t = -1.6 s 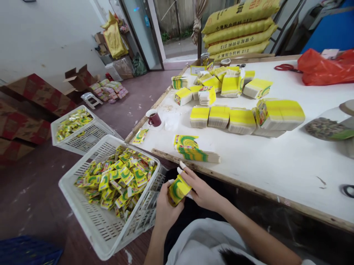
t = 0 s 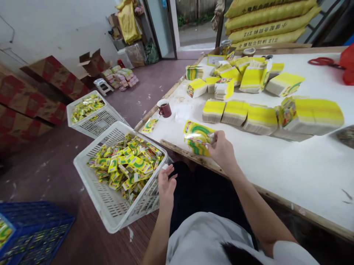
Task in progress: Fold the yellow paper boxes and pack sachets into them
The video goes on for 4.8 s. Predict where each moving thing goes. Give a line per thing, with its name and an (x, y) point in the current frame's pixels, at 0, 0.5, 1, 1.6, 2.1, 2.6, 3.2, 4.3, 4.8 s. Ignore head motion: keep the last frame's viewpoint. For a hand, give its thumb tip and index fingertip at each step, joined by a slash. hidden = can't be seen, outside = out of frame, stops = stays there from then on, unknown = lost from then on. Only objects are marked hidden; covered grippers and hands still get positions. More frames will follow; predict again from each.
yellow paper box: (199, 133) (173, 176) (187, 181) (195, 183) (191, 180) (188, 178) hidden hidden hidden
yellow paper box: hidden (201, 133) (201, 133) (201, 133) (201, 133) (201, 133) (202, 133) (178, 176) (190, 179)
left hand: (173, 178)/(167, 166) (163, 174)/(175, 171) (180, 188)/(177, 168) (196, 191)/(189, 177) (192, 188)/(185, 174) (191, 185)/(181, 170) (174, 174)/(165, 168) (172, 174)/(179, 173) (181, 195)/(175, 165)
right hand: (207, 145)/(210, 139) (184, 189)/(184, 177) (199, 181)/(192, 187) (191, 179)/(187, 165) (197, 181)/(190, 164) (194, 184)/(190, 165) (207, 143)/(209, 138) (184, 194)/(187, 181) (200, 177)/(194, 182)

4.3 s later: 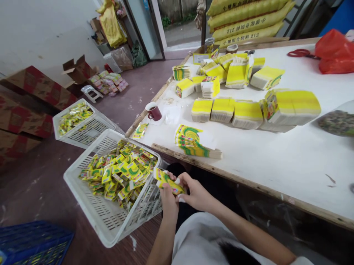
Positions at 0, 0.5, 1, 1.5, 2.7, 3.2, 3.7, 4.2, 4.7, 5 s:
yellow paper box: (168, 182) (181, 184) (189, 186) (183, 184) hidden hidden hidden hidden hidden hidden
yellow paper box: (191, 134) (191, 134) (191, 134) (191, 134) (191, 134) (162, 182) (173, 181) (182, 183) (186, 179) (187, 184)
left hand: (163, 181)/(171, 178) (173, 202)/(166, 170) (194, 195)/(185, 180) (185, 191)/(177, 177) (159, 181)/(145, 177) (155, 186)/(165, 169) (169, 181)/(168, 178) (188, 198)/(179, 178) (196, 197)/(177, 173) (192, 197)/(178, 176)
right hand: (178, 199)/(179, 186) (191, 180)/(185, 186) (183, 180)/(179, 168) (189, 185)/(178, 171) (197, 142)/(199, 138) (184, 183)/(184, 179) (180, 186)/(180, 180) (186, 186)/(180, 178) (191, 173)/(179, 168) (184, 183)/(177, 173)

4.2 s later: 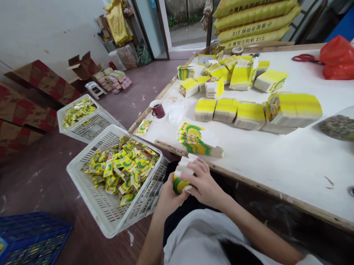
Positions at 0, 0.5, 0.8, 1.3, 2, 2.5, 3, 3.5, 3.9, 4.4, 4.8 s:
yellow paper box: (183, 177) (187, 175) (188, 180) (183, 182) (186, 180) (160, 173) hidden hidden hidden hidden hidden
yellow paper box: (193, 130) (193, 130) (193, 130) (193, 130) (193, 130) (192, 132) (190, 131) (191, 131) (168, 174) (179, 173) (182, 186)
left hand: (188, 192)/(181, 173) (196, 192)/(179, 169) (192, 192)/(179, 171) (193, 197)/(191, 181) (189, 190)/(183, 173) (141, 176)/(129, 177) (184, 177)/(179, 171) (184, 180)/(180, 173) (165, 176)/(178, 163) (178, 176)/(180, 170) (184, 196)/(183, 168)
right hand: (187, 181)/(182, 172) (193, 168)/(181, 163) (186, 177)/(179, 168) (185, 191)/(176, 170) (193, 185)/(187, 178) (199, 138)/(200, 133) (198, 138)/(200, 133) (199, 138)/(201, 131) (184, 183)/(185, 178) (190, 180)/(189, 176) (200, 181)/(194, 186)

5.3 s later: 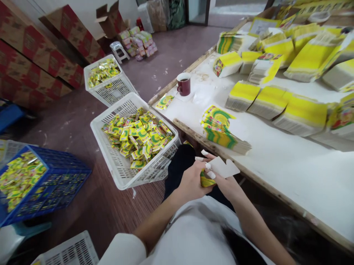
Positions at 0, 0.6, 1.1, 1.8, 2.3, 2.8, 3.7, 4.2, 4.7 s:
yellow paper box: (213, 174) (202, 163) (204, 162) hidden hidden hidden hidden hidden hidden
yellow paper box: (220, 116) (220, 116) (220, 116) (215, 118) (224, 128) (228, 124) (196, 162) (207, 165) (208, 169)
left hand: (212, 185)/(208, 166) (201, 173)/(196, 157) (206, 174)/(198, 155) (153, 150)/(159, 150) (174, 152)/(174, 151) (187, 155)/(187, 153) (195, 159)/(194, 157) (210, 184)/(204, 159) (211, 181)/(205, 162)
right hand: (207, 168)/(204, 153) (212, 168)/(204, 160) (208, 169)/(207, 154) (215, 137)/(215, 112) (232, 135)/(236, 121) (233, 135)/(242, 131) (206, 166)/(206, 163) (210, 171)/(212, 160) (208, 168)/(202, 154)

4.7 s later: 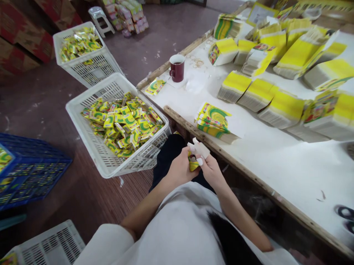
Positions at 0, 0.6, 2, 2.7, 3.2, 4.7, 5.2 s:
yellow paper box: (216, 116) (216, 116) (179, 148) (175, 148) (188, 154) (191, 159) (193, 160)
left hand: (198, 168)/(193, 151) (192, 166)/(189, 150) (176, 150)/(188, 139) (168, 145)/(185, 143) (189, 152)/(186, 150) (194, 167)/(192, 152) (193, 170)/(192, 153)
right hand: (196, 156)/(191, 142) (198, 161)/(188, 156) (195, 156)/(199, 152) (184, 166)/(188, 156) (196, 158)/(198, 156) (199, 162)/(187, 151) (194, 168)/(191, 161)

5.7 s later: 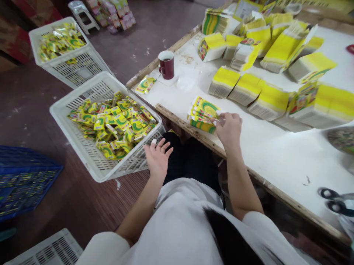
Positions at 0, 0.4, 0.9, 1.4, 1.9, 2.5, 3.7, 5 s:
yellow paper box: (207, 109) (207, 109) (192, 123) (179, 147) (186, 152) (189, 153) hidden hidden
yellow paper box: hidden hidden (208, 108) (208, 108) (208, 108) (208, 108) (208, 110) (166, 148)
left hand: (143, 142)/(155, 141) (172, 143)/(173, 141) (174, 149)/(177, 138) (173, 146)/(174, 143) (189, 169)/(184, 142) (189, 165)/(185, 147) (144, 140)/(151, 139) (158, 142)/(169, 144)
right hand: (216, 120)/(219, 117) (214, 121)/(218, 116) (201, 140)/(205, 134) (186, 155)/(185, 149) (195, 155)/(188, 153) (188, 154)/(181, 142) (216, 118)/(219, 114) (173, 165)/(178, 148)

